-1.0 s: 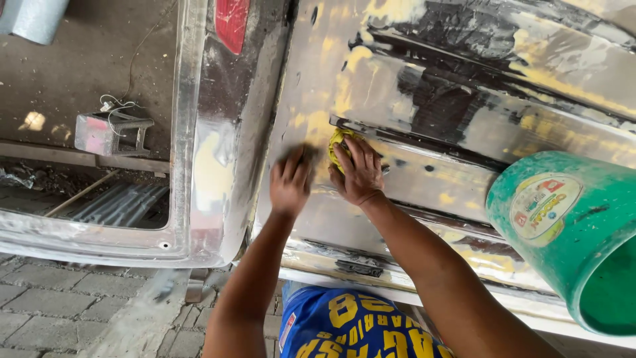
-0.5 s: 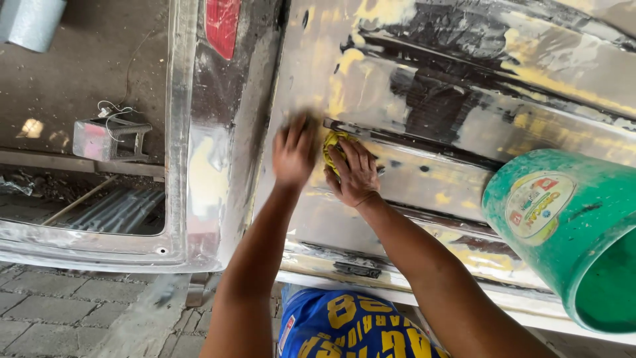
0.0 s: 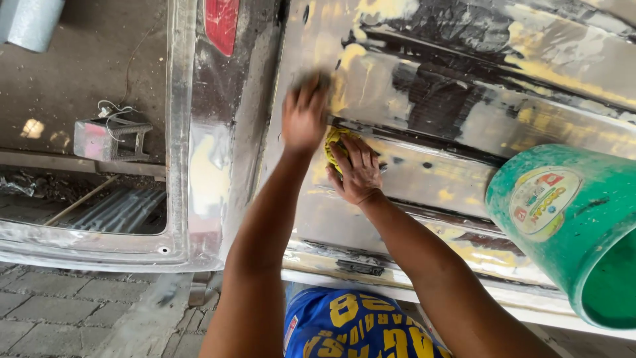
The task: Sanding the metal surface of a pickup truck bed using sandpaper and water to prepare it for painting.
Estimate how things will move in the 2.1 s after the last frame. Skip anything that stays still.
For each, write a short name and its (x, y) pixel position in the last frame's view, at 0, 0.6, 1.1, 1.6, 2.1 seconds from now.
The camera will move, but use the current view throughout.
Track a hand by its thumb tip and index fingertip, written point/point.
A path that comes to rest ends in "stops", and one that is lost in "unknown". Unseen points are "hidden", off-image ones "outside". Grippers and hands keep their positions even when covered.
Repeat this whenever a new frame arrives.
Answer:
dark sandpaper piece: (322, 81) (319, 93) (303, 84) (303, 134) (305, 145)
yellow cloth: (337, 144) (337, 145) (337, 146) (336, 143) (292, 64)
left hand: (325, 101)/(325, 83) (316, 117)/(320, 100) (303, 116)/(303, 98) (305, 149)/(305, 139) (310, 159)/(306, 149)
right hand: (330, 168)/(332, 144) (331, 169)/(332, 145) (330, 169)/(332, 146) (340, 159)/(335, 136) (284, 89)/(285, 62)

